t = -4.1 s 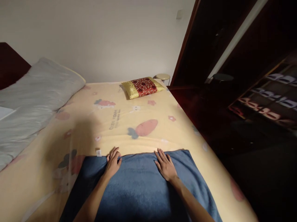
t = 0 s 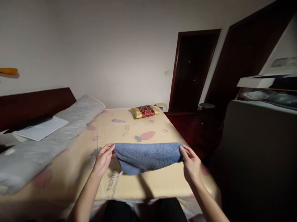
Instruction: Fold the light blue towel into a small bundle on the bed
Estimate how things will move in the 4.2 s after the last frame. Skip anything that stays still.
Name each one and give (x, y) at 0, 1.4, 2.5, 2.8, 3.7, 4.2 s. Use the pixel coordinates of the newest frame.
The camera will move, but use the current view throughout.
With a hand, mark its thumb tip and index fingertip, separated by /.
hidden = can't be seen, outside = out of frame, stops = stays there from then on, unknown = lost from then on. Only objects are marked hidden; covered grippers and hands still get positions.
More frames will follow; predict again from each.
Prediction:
light blue towel: (147, 157) (145, 182) (141, 164) (142, 169) (142, 169) (142, 172)
left hand: (116, 146)/(116, 146) (107, 161)/(107, 156) (120, 178)/(120, 178) (119, 189)/(120, 189) (136, 178)/(139, 168) (133, 179)/(134, 170)
right hand: (180, 147)/(181, 147) (185, 157)/(185, 158) (164, 177)/(167, 178) (166, 184)/(168, 186) (145, 176)/(144, 168) (148, 180)/(149, 170)

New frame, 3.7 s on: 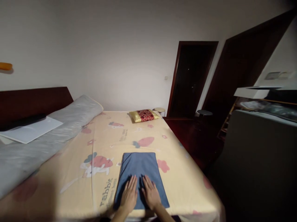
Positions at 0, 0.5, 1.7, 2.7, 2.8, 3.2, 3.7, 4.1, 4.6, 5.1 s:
left hand: (133, 190)/(137, 178) (129, 191)/(132, 180) (123, 153)/(124, 154) (132, 172)/(132, 164) (125, 175)/(125, 166) (118, 176)/(121, 168) (120, 214)/(126, 202) (116, 209)/(121, 202) (113, 204)/(119, 200) (111, 205)/(116, 204)
right hand: (143, 188)/(142, 178) (147, 192)/(148, 181) (144, 163)/(144, 156) (143, 175)/(144, 165) (149, 177)/(149, 168) (159, 180)/(157, 172) (166, 216)/(160, 207) (168, 211)/(161, 198) (168, 201)/(163, 199) (171, 201)/(166, 200)

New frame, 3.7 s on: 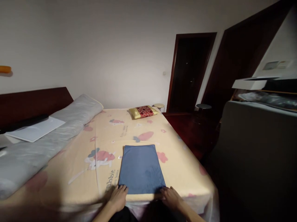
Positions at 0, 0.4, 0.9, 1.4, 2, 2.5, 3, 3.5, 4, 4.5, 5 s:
left hand: (124, 199)/(129, 190) (119, 196)/(124, 190) (117, 191)/(123, 189) (115, 192)/(120, 192) (115, 193)/(119, 190) (117, 192)/(122, 185) (125, 199)/(124, 188) (128, 199)/(130, 188) (128, 203)/(131, 191) (126, 202)/(126, 189) (137, 211)/(139, 195)
right hand: (165, 200)/(159, 192) (167, 196)/(160, 185) (167, 187)/(163, 186) (169, 187)/(165, 187) unknown

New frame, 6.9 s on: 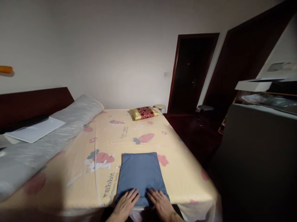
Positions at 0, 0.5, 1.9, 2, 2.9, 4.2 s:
left hand: (127, 206)/(138, 195) (121, 209)/(132, 194) (116, 199)/(121, 189) (118, 199)/(125, 187) (130, 205)/(133, 194) (131, 197)/(134, 188)
right hand: (156, 208)/(147, 195) (165, 206)/(154, 191) (165, 195)/(160, 187) (162, 196)/(156, 190) (161, 201)/(157, 187) (149, 196)/(147, 187)

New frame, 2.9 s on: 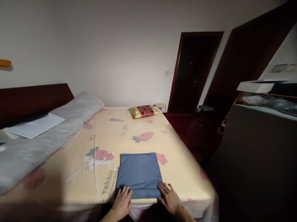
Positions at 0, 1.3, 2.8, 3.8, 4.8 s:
left hand: (129, 202)/(132, 191) (130, 194)/(134, 185) (121, 202)/(128, 191) (119, 191)/(123, 184) (123, 196)/(128, 186)
right hand: (159, 199)/(156, 185) (148, 193)/(146, 185) (156, 198)/(153, 194) (160, 191)/(156, 187) (157, 196)/(152, 185)

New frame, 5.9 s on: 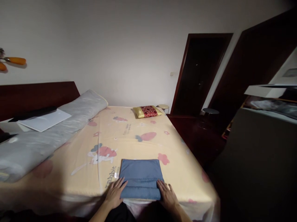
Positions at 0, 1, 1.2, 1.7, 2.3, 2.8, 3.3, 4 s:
left hand: (120, 201)/(128, 182) (124, 198)/(131, 182) (134, 193)/(140, 182) (124, 198)/(128, 181) (127, 180)/(129, 172) (137, 175)/(138, 164) (130, 167)/(131, 159) (136, 176)/(138, 164)
right hand: (161, 202)/(155, 183) (146, 199)/(146, 181) (142, 190)/(138, 182) (153, 197)/(155, 179) (153, 180)/(152, 174) (143, 174)/(143, 165) (153, 166)/(154, 159) (143, 175)/(143, 163)

